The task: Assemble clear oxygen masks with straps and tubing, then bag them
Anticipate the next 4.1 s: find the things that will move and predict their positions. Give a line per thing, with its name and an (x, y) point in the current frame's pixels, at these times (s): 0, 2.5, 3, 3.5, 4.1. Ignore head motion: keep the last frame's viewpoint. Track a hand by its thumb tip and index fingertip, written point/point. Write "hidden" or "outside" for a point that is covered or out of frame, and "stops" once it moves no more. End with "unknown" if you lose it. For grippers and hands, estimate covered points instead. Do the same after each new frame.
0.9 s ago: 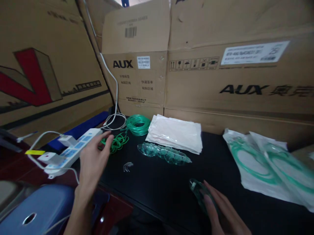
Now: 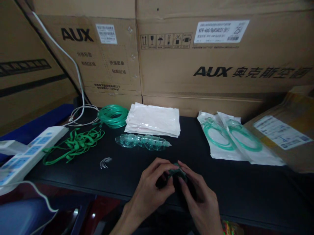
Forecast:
clear green oxygen mask: (178, 174) (174, 179) (173, 179) (176, 188) (179, 172)
left hand: (169, 178)/(179, 169) (171, 177)/(176, 176) (169, 176)/(175, 176) (170, 181)/(178, 184) (165, 167)/(168, 165)

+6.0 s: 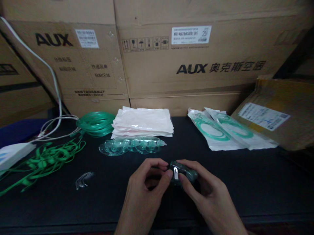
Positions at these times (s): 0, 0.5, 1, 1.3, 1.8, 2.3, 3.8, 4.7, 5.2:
clear green oxygen mask: (183, 172) (184, 173) (184, 175) (184, 174) (184, 179) (185, 176) (178, 178) (169, 173) (171, 174)
metal nose clip: (176, 173) (175, 172) (176, 173) (177, 173) (178, 175) (175, 169) (140, 187) (128, 194) (133, 202)
left hand: (169, 172)/(167, 168) (175, 177)/(180, 183) (175, 176)/(180, 185) (175, 176)/(178, 186) (176, 175)/(180, 187) (170, 169)/(169, 163) (146, 193)/(137, 191) (132, 200)/(129, 194) (124, 201)/(130, 201)
right hand: (180, 175)/(176, 167) (180, 175)/(176, 169) (180, 176)/(176, 174) (180, 177)/(173, 166) (180, 178)/(173, 173) (181, 173)/(182, 166) (179, 175)/(177, 169) (175, 178)/(170, 163) (143, 205)/(134, 202)

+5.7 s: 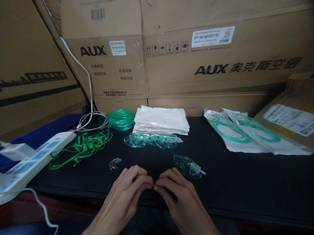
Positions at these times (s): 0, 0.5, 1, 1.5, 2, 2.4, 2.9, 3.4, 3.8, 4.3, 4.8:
clear green oxygen mask: (188, 166) (188, 166) (188, 166) (188, 166) (188, 166) (187, 167) (183, 164) (190, 145) (182, 139) (179, 140) (181, 138)
metal nose clip: (153, 187) (153, 182) (152, 187) (153, 179) (139, 173) hidden hidden hidden hidden hidden hidden
left hand: (143, 182)/(151, 189) (148, 186)/(151, 171) (148, 187)/(155, 181) (146, 180)/(151, 169) (133, 179)/(142, 179) (117, 168)/(124, 169) (127, 165)/(127, 159) (152, 150)/(156, 143) (166, 140)/(169, 136) (166, 138)/(167, 134) (166, 138)/(168, 132)
right hand: (158, 185)/(151, 192) (160, 186)/(153, 193) (160, 189)/(156, 193) (161, 186)/(152, 190) (170, 192)/(161, 186) (210, 181)/(200, 175) (190, 172)/(187, 157) (194, 149)/(191, 139) (184, 142)/(180, 135) (181, 142)/(174, 133) (214, 140)/(206, 130)

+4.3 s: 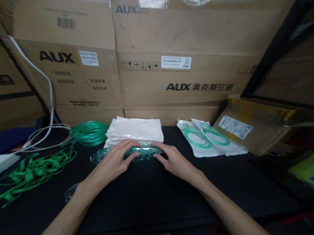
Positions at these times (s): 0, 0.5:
right hand: (154, 155)/(148, 146) (181, 150)/(176, 141)

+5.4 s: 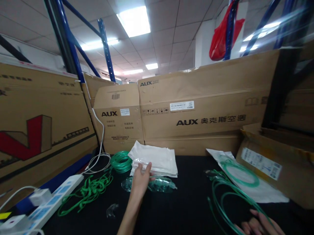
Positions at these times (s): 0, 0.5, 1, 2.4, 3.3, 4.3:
white and clear packaging bag: (151, 157) (156, 161) stops
coiled green oxygen tubing: hidden hidden (234, 215) outside outside (209, 234)
oxygen mask with green strap: hidden hidden (208, 173) (181, 224) (174, 217) (176, 218)
left hand: (151, 163)/(146, 163) (160, 158)/(158, 153) (167, 162)/(156, 153) (181, 233)/(182, 211) (178, 219)/(180, 214) (178, 218)/(182, 217)

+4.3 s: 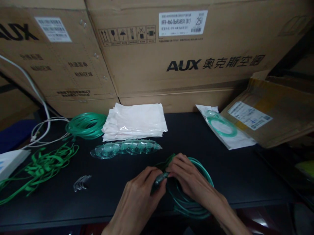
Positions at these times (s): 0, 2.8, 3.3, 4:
coiled green oxygen tubing: (192, 187) (168, 156) (115, 133) (129, 126)
oxygen mask with green strap: (160, 180) (140, 194) stops
left hand: (162, 179)/(166, 177) (150, 147)/(151, 151) (113, 145)/(122, 142) (131, 138)/(137, 138)
right hand: (172, 171)/(167, 179) (175, 163)/(170, 159) (127, 142)/(128, 143) (135, 139)/(138, 138)

